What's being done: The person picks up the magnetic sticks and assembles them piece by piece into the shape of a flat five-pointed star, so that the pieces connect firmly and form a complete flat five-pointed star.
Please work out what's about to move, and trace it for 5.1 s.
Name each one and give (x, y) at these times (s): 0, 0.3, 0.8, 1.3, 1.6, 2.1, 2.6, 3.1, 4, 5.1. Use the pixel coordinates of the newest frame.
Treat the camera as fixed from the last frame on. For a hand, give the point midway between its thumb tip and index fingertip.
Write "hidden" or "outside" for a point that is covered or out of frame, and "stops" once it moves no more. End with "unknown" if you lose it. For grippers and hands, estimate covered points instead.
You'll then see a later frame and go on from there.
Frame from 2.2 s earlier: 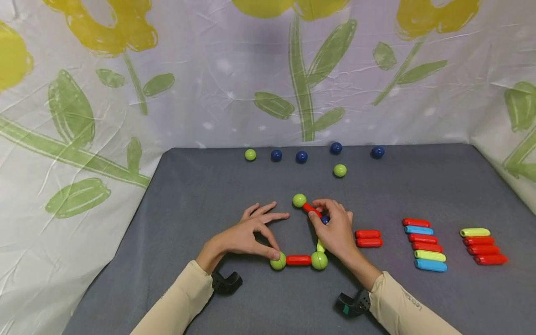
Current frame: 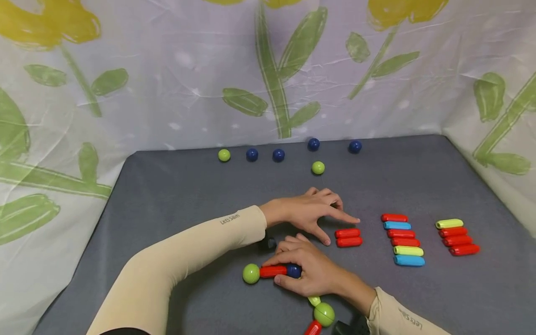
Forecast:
magnetic stick and ball assembly: (314, 300) (314, 300) (313, 300) (307, 280) (304, 257) (304, 253) (304, 245) (290, 239) (260, 243) (236, 257)
red magnetic stick: (348, 233) (346, 234) (329, 228) (252, 212) (236, 214) (251, 216) (265, 199) (279, 188) (276, 195) (275, 217)
left hand: (337, 231) (338, 235) (313, 226) (241, 215) (224, 219) (238, 218) (243, 227) (242, 229) (224, 212) (232, 210)
right hand: (263, 271) (263, 271) (263, 271) (265, 249) (269, 224) (273, 218) (284, 208) (287, 209) (275, 210) (271, 229)

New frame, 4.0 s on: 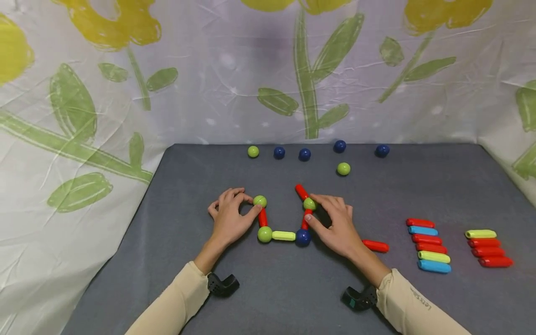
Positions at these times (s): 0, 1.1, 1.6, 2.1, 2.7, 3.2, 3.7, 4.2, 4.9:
magnetic stick and ball assembly: (284, 236) (261, 247) (261, 246) (261, 246) (263, 250) (268, 256) (270, 257) (270, 256) (271, 263)
red magnetic stick: (301, 192) (300, 213) (300, 213) (300, 213) (304, 217) (313, 227) (316, 230) (316, 232) (313, 229)
red magnetic stick: (376, 246) (376, 246) (376, 246) (376, 246) (351, 224) (323, 204) (303, 206) (296, 207) (283, 205)
right hand: (300, 206) (296, 223) (327, 222) (354, 245) (335, 226) (312, 205) (295, 206) (293, 207) (322, 186)

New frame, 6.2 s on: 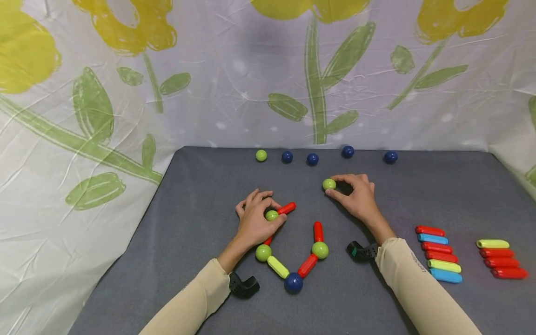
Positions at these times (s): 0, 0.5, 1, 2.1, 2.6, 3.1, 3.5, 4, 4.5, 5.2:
magnetic stick and ball assembly: (278, 267) (277, 266) (277, 267) (283, 263) (288, 264) (293, 245) (297, 253) (304, 249) stops
red magnetic stick: (318, 232) (317, 232) (318, 232) (314, 225) (313, 221) (300, 202) (309, 208) (314, 204) stops
red magnetic stick: (286, 208) (290, 210) (291, 212) (284, 206) (290, 212) (277, 201) (285, 205) (290, 202) (293, 202) (298, 200)
green magnetic ball: (329, 185) (312, 202) (307, 205) (297, 197) (305, 206) (289, 192) (298, 196) (303, 193) (306, 193) (309, 190)
left hand: (277, 213) (280, 212) (281, 213) (274, 207) (279, 212) (268, 203) (277, 207) (281, 205) (282, 222) (285, 223)
right hand: (322, 185) (306, 202) (302, 204) (306, 223) (305, 217) (299, 214) (308, 215) (316, 213) (312, 230) (313, 229)

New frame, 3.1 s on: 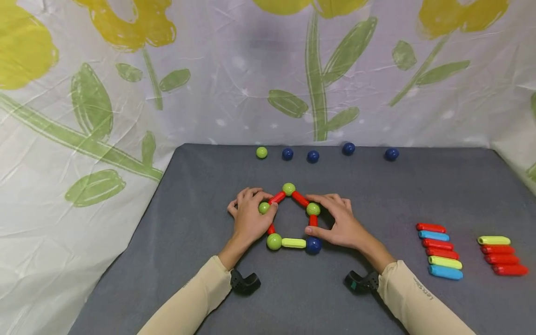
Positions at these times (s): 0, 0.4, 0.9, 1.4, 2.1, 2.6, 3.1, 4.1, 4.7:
magnetic stick and ball assembly: (293, 243) (297, 251) (305, 247) stops
red magnetic stick: (301, 199) (309, 206) (314, 202) (317, 203) (318, 200) stops
red magnetic stick: (277, 198) (286, 202) (291, 200) (294, 200) stops
green magnetic ball: (289, 189) (298, 194) (303, 190) (307, 191) (309, 187) stops
left hand: (269, 201) (277, 204) (281, 203) (283, 220) stops
right hand: (300, 211) (309, 212) (317, 210) (313, 228) (314, 227) stops

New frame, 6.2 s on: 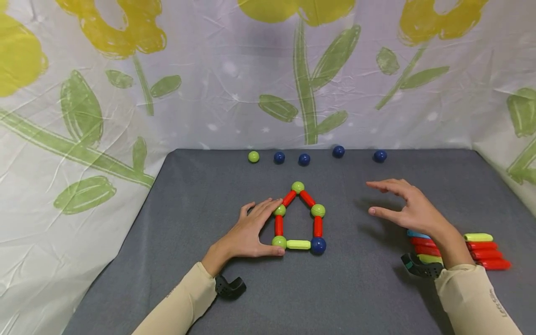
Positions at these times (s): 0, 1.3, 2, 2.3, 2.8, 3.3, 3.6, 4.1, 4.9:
magnetic stick and ball assembly: (298, 245) (292, 235) (287, 228) stops
red magnetic stick: (307, 198) (313, 195) (317, 193) (314, 193) (311, 191) (311, 190) stops
red magnetic stick: (289, 198) (295, 191) (299, 187) (297, 186) (294, 186) stops
green magnetic ball: (298, 187) (307, 182) (313, 180) (310, 180) (307, 178) stops
red magnetic stick: hidden (415, 225) (411, 219) (411, 218) (403, 221) (370, 223) (352, 224) (330, 228) (322, 231)
right hand: (360, 197) (403, 224) (402, 218) (405, 220) (397, 221) (364, 222) (344, 223) (324, 228) (316, 231)

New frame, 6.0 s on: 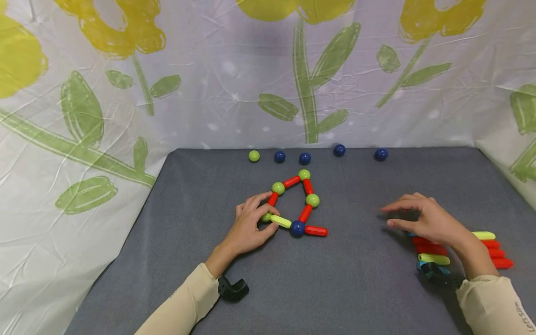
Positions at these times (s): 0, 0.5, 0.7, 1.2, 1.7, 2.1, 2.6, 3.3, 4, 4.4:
light blue magnetic stick: (420, 232) (418, 232) (415, 230) (393, 224) (380, 226) (371, 226) (348, 224) (327, 216) (321, 215) (318, 215)
left hand: (272, 220) (273, 220) (273, 219) (283, 225) (282, 227) (283, 226) (293, 228) (303, 231) stops
right hand: (375, 217) (406, 227) (403, 226) (381, 223) (368, 226) (359, 227) (337, 226) (319, 219) (318, 212) (316, 217)

